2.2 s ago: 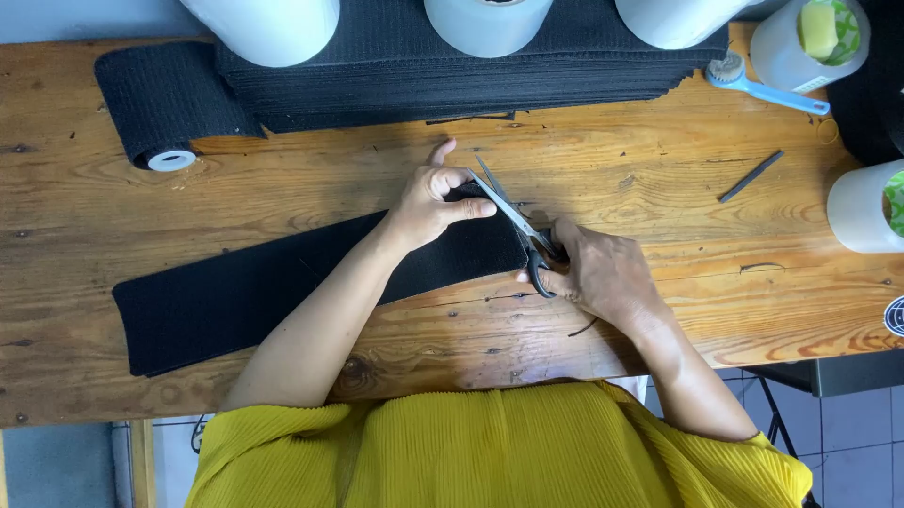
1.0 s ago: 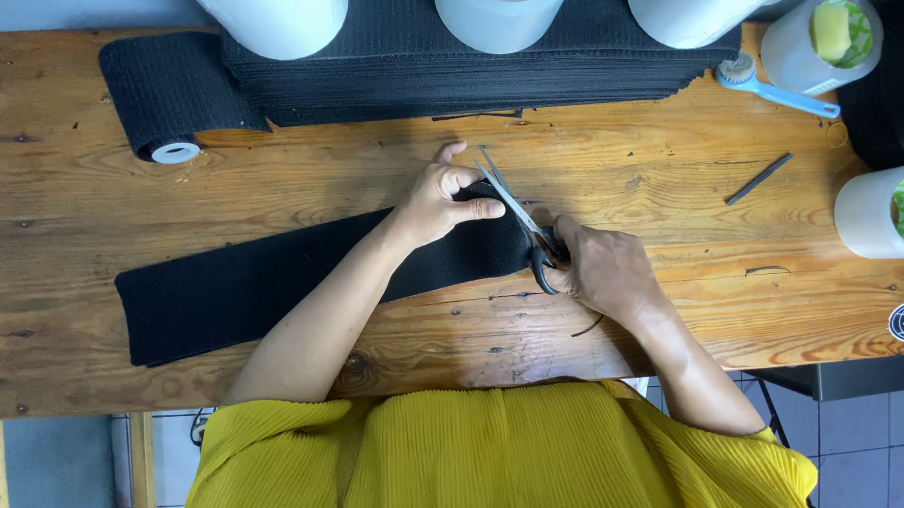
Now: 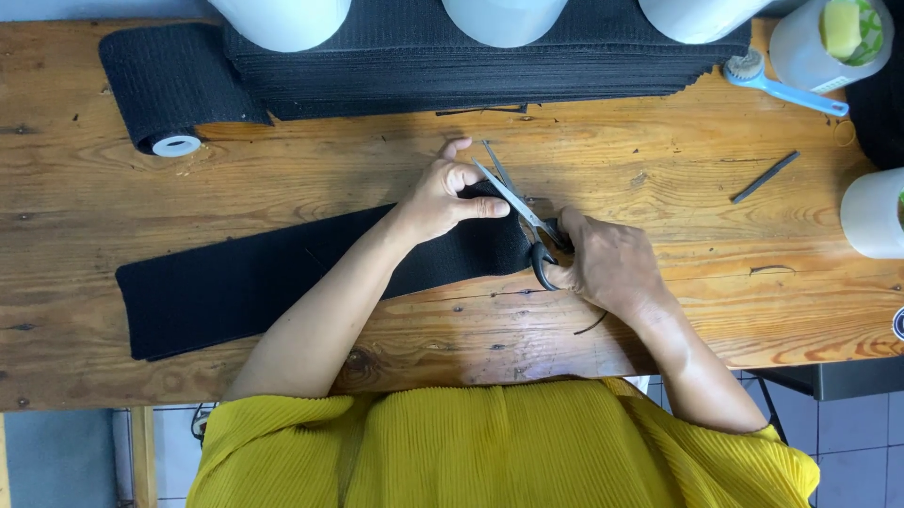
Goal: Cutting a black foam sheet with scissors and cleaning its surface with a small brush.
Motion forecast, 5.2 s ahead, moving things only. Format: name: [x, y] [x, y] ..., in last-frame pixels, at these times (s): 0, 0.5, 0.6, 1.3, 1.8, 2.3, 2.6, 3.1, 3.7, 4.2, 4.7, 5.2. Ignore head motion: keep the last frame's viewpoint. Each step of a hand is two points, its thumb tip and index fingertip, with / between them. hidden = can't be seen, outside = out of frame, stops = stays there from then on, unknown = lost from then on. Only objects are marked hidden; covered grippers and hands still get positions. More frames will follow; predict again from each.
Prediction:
black-handled scissors: [533, 219] [531, 214] [530, 214] [529, 212] [529, 210] [578, 170] [567, 160] [526, 170] [529, 167] [572, 177] [566, 206] [553, 209]
left hand: [517, 209]/[488, 209] [513, 210]/[473, 213] [515, 212]/[477, 214] [512, 214]/[502, 211] [516, 217]/[507, 209] [511, 213]/[505, 201] [523, 213]/[509, 202] [530, 210]/[511, 196] [520, 198]/[516, 186] [514, 197]/[504, 183] [520, 188]/[510, 196] [518, 189]/[495, 207]
right hand: [542, 269]/[574, 245] [543, 259]/[570, 235] [542, 258]/[567, 235] [543, 260]/[570, 227] [546, 255]/[568, 226] [556, 215]/[571, 207] [542, 200]/[552, 191] [526, 208]/[538, 191] [526, 204]/[541, 195] [577, 225]/[587, 206] [560, 254]/[574, 235] [565, 255]/[575, 239]

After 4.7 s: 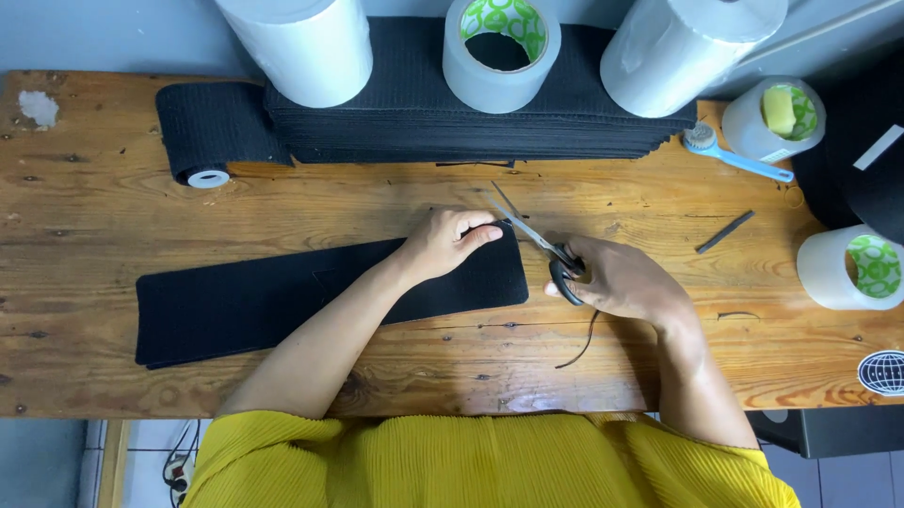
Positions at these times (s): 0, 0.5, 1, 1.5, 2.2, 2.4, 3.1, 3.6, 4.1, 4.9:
left hand: [505, 228]/[497, 235] [502, 227]/[482, 243] [500, 223]/[476, 240] [499, 226]/[476, 242] [502, 220]/[476, 240] [501, 219]/[479, 239] [502, 220]/[475, 240] [504, 223]/[475, 242] [502, 225]/[480, 244] [504, 237]/[465, 249]
right hand: [538, 285]/[551, 270] [544, 288]/[553, 275] [542, 284]/[554, 272] [540, 290]/[554, 277] [535, 293]/[546, 278] [530, 297]/[548, 279] [539, 294]/[554, 279] [549, 288]/[561, 277] [552, 287]/[562, 256] [571, 287]/[583, 282]

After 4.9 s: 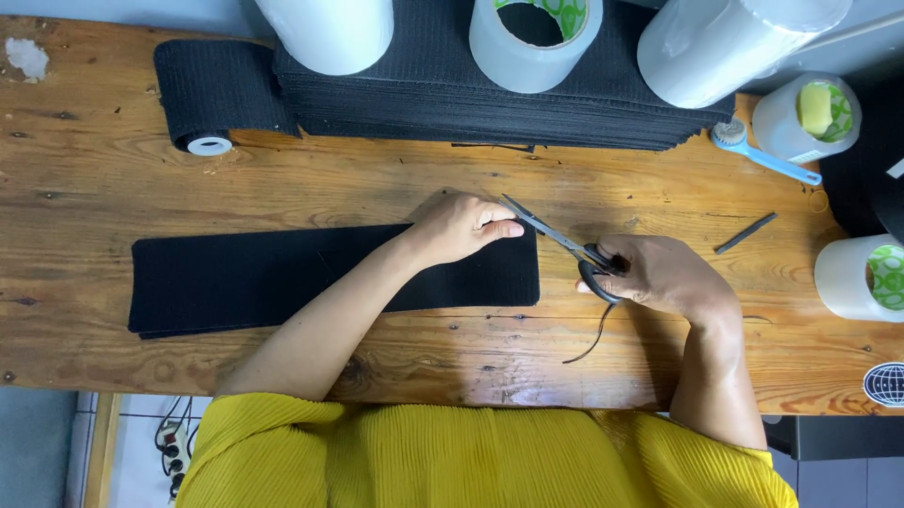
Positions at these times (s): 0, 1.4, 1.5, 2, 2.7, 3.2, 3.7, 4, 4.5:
black-handled scissors: [568, 244] [586, 204] [587, 204] [590, 207] [590, 207] [587, 201] [587, 196] [579, 205] [541, 243]
long black foam strips (layered): [336, 272] [338, 273] [338, 272] [338, 274] [338, 267] [320, 240] [325, 231] [323, 233] [317, 232]
left hand: [523, 226]/[481, 236] [522, 227]/[493, 239] [520, 230]/[489, 240] [521, 232]/[503, 241] [522, 223]/[515, 213] [510, 231]/[508, 229] [507, 232]/[508, 227] [506, 231]/[507, 226] [501, 223]/[504, 217]
right hand: [588, 282]/[600, 278] [616, 236]/[628, 205] [615, 237]/[628, 205] [523, 243]/[532, 236] [518, 235]/[527, 233] [602, 231]/[603, 212] [618, 235]/[629, 196] [590, 247]/[590, 227] [548, 287]/[555, 262]

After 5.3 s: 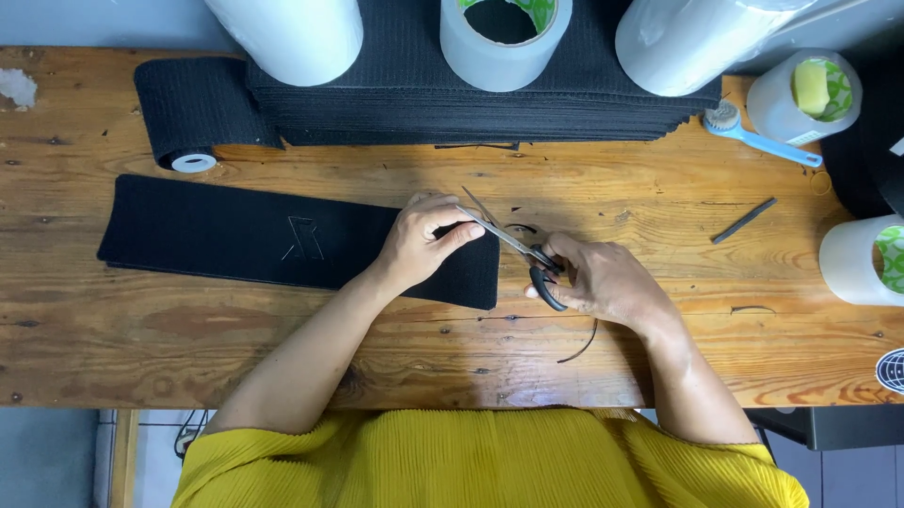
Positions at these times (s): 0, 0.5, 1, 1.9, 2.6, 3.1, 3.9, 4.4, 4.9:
black-handled scissors: [518, 247] [519, 247] [517, 245] [517, 244] [559, 222] [564, 206] stops
long black foam strips (layered): [301, 241] [302, 242] [302, 243] [302, 245] [303, 245] [305, 241] [307, 246] [318, 259] [319, 255]
left hand: [485, 225]/[482, 225] [482, 227]/[483, 228] [482, 222]/[481, 228] [482, 222]/[481, 229] [483, 227]/[485, 223] [483, 235]/[490, 226] [487, 225]/[490, 220] [474, 226]/[465, 203] [461, 213]/[448, 189]
right hand: [539, 291]/[541, 266] [539, 292]/[542, 263] [532, 293]/[541, 264] [533, 287]/[548, 267] [579, 260]/[588, 236] [607, 239]/[613, 199] [490, 265]/[508, 276] [495, 260]/[515, 276] [525, 232]/[519, 270]

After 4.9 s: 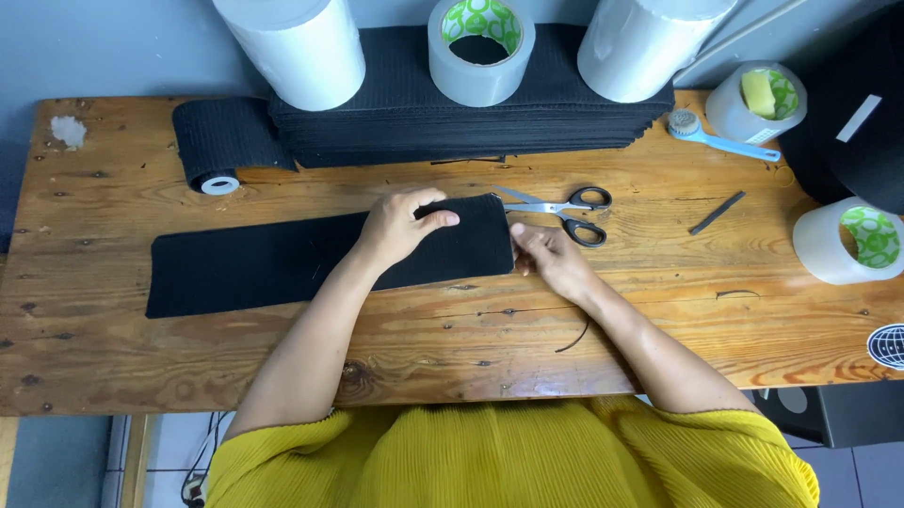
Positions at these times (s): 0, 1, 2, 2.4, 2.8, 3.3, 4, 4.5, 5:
long black foam strips (layered): [332, 257] [330, 258] [330, 261] [333, 264] [337, 272] [339, 284] [345, 298] stops
left hand: [458, 214]/[446, 196] [451, 206]/[437, 189] [449, 208]/[435, 190] [450, 206]/[435, 192] [452, 205]/[433, 210] [456, 203]/[452, 198] [477, 188]/[479, 184] stops
right hand: [517, 227]/[514, 263] [502, 252]/[500, 266] [498, 252]/[500, 262] [502, 245]/[501, 259] [507, 245]/[507, 260] stops

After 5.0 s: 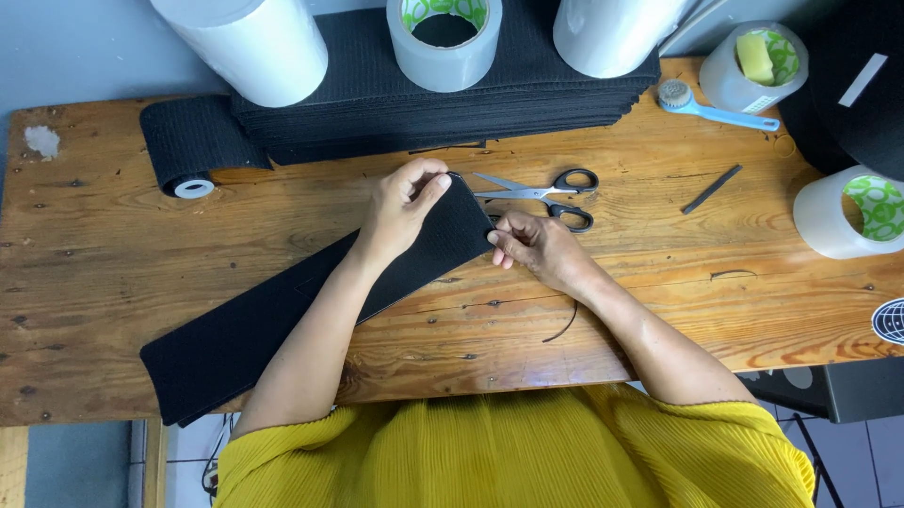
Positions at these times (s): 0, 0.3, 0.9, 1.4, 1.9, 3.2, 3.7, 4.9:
left hand: [447, 173]/[448, 168] [455, 174]/[459, 170] [462, 193]/[430, 208] [462, 180]/[461, 190] [456, 179]/[457, 174] stops

